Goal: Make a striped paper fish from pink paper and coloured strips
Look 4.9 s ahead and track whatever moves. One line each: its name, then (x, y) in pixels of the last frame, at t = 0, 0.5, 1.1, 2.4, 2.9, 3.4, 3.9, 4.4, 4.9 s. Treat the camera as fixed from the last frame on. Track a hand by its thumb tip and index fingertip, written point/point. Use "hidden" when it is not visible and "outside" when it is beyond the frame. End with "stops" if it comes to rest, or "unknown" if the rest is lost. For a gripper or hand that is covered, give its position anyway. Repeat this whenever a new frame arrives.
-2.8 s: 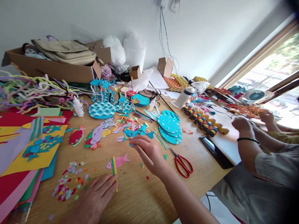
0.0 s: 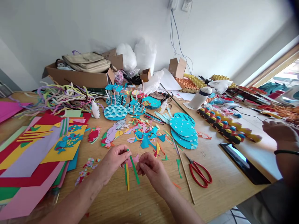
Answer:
green paper strip: (134, 167) (135, 167) (133, 168) (129, 169) stops
left hand: (134, 152)/(129, 158) (135, 153)/(130, 158) (132, 156)/(129, 159) (126, 155)/(127, 158) stops
right hand: (140, 165)/(140, 165) (142, 165)/(134, 162) (136, 170)/(131, 172) (132, 173)/(131, 176) (131, 174)/(131, 176) (131, 174)/(131, 177) (131, 175)/(131, 176) (131, 174)/(131, 177) (131, 177)/(131, 178)

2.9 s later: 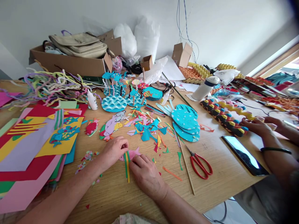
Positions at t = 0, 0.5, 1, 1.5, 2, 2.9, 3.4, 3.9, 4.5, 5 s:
wooden stick: (186, 164) (186, 164) (186, 164) (186, 164) (186, 164) (185, 161) (199, 166) (154, 144) (135, 137) (132, 131)
left hand: (126, 148)/(127, 151) (126, 148)/(127, 151) (125, 148)/(126, 151) (125, 147)/(126, 150) (125, 147)/(126, 151) (126, 147)/(130, 150) (116, 174)/(130, 170) (118, 179)/(132, 171) (123, 178)/(132, 171) (123, 178)/(132, 171)
right hand: (132, 167)/(131, 168) (131, 167)/(131, 169) (131, 167)/(131, 169) (131, 167)/(131, 169) (131, 170)/(131, 171) (178, 153)/(178, 156) (198, 157)/(197, 161) (143, 149)/(137, 153) (130, 148)/(129, 152) (129, 138)/(128, 141)

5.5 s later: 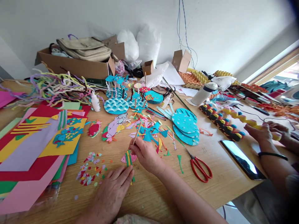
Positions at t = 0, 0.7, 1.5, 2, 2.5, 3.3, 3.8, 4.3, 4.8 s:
wooden stick: (135, 137) (141, 152) (144, 148) (147, 154) (148, 153) (160, 150) (182, 166) (182, 169) (182, 169)
left hand: (125, 179)/(133, 172) (121, 179)/(133, 173) (123, 155)/(132, 152) (118, 157)/(131, 152) (120, 155)/(131, 151) (120, 154)/(131, 151) (126, 162)/(135, 159) (116, 154)/(118, 153) (116, 163)/(123, 157)
right hand: (131, 146)/(131, 149) (135, 157)/(132, 160) (136, 152)/(133, 157) (138, 159)/(134, 163) (138, 156)/(133, 160) (158, 159)/(156, 162) (183, 167)/(184, 171) (182, 143)/(180, 143) (178, 133)/(175, 132)

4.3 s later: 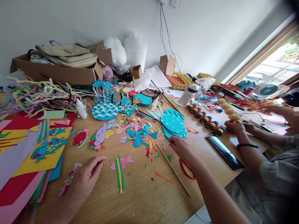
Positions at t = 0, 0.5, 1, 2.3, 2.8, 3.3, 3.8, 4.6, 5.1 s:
yellow paper strip: hidden hidden hidden (142, 149) (131, 164) (132, 170) (127, 169) (126, 170) (124, 169)
left hand: (103, 162)/(106, 161) (103, 172)/(112, 165) (103, 171)/(112, 164) (127, 158)/(128, 151) (124, 152)/(121, 156) (125, 157)/(127, 155) (122, 152)/(117, 158) (124, 156)/(123, 159) (120, 155)/(121, 158)
right hand: (171, 143)/(169, 144) (167, 134)/(164, 133) (162, 132)/(163, 130) (142, 151)/(146, 160) (141, 160)/(140, 171) (128, 166)/(127, 173) (132, 167)/(130, 178) (129, 171)/(126, 174) (127, 172)/(126, 175)

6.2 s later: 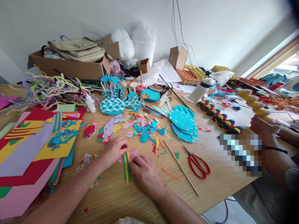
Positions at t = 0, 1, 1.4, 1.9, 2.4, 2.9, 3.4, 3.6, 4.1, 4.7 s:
wooden stick: (180, 167) (180, 167) (180, 167) (180, 167) (180, 166) (201, 133) (136, 144) (136, 144) (130, 135) (130, 132)
left hand: (127, 148)/(126, 152) (126, 148)/(127, 150) (126, 148)/(127, 152) (126, 148)/(127, 151) (124, 152)/(131, 152) (119, 176)/(133, 170) (124, 179)/(132, 172) stops
right hand: (132, 167)/(131, 169) (132, 169)/(131, 170) (132, 178)/(128, 174) (130, 180)/(126, 175) (180, 161)/(180, 165) (192, 149)/(191, 146) (131, 151)/(130, 156) (131, 152)/(129, 156) (128, 148)/(128, 152) (128, 145)/(128, 150)

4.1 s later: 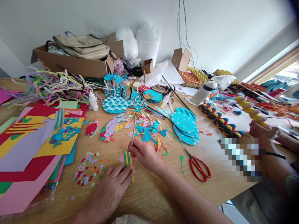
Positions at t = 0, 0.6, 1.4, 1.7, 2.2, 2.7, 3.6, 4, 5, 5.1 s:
wooden stick: (133, 135) (133, 132) (131, 132) (133, 131) (132, 132) (139, 129) (143, 152) (147, 153) (151, 161) (150, 158)
left hand: (126, 180)/(134, 172) (126, 179)/(133, 172) (126, 178)/(133, 172) (126, 178)/(134, 172) (125, 178)/(133, 172) (121, 177)/(132, 173) (122, 153)/(131, 150) stops
right hand: (131, 148)/(130, 152) (131, 145)/(131, 150) (129, 144)/(131, 148) (129, 143)/(132, 147) (129, 145)/(132, 150) (132, 139)/(133, 142) (136, 155)/(131, 158) (137, 156)/(132, 159) (138, 160)/(132, 163) (137, 157)/(132, 160)

